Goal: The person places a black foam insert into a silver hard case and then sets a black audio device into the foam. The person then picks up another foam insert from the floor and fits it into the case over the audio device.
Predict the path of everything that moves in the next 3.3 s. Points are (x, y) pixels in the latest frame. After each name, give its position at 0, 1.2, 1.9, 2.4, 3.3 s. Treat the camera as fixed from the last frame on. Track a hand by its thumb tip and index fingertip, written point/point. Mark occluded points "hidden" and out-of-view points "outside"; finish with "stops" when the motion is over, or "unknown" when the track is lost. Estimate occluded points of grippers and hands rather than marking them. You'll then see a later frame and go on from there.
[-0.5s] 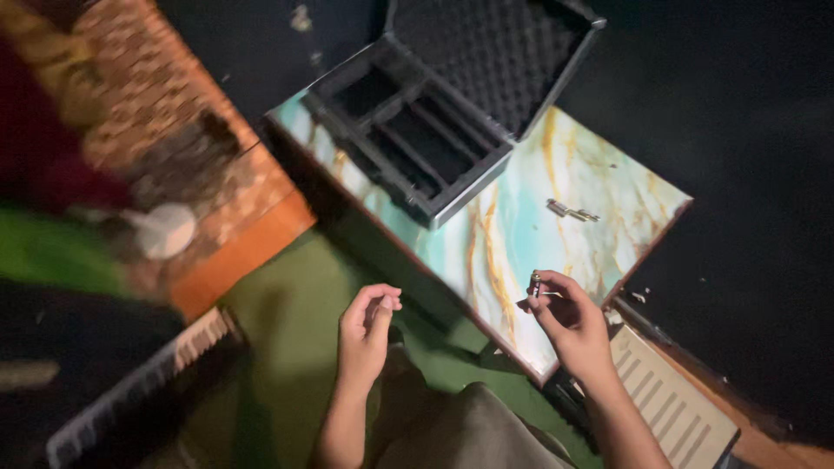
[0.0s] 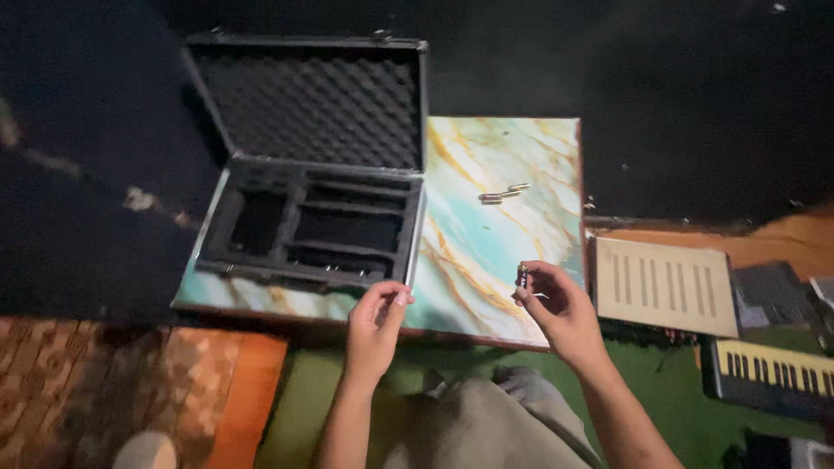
small black battery: (521, 278) (562, 218) (566, 204) (570, 208) (566, 219)
pair of black and gold batteries: (490, 198) (490, 198) (490, 198) (501, 197) (492, 231)
left hand: (401, 298)/(405, 293) (480, 211)/(483, 208) (500, 200)/(504, 191) (488, 210)/(500, 192) (484, 232)/(488, 224)
right hand: (519, 297)/(521, 270) (556, 234)/(565, 213) (560, 221)/(570, 200) (565, 225)/(573, 203) (562, 233)/(569, 214)

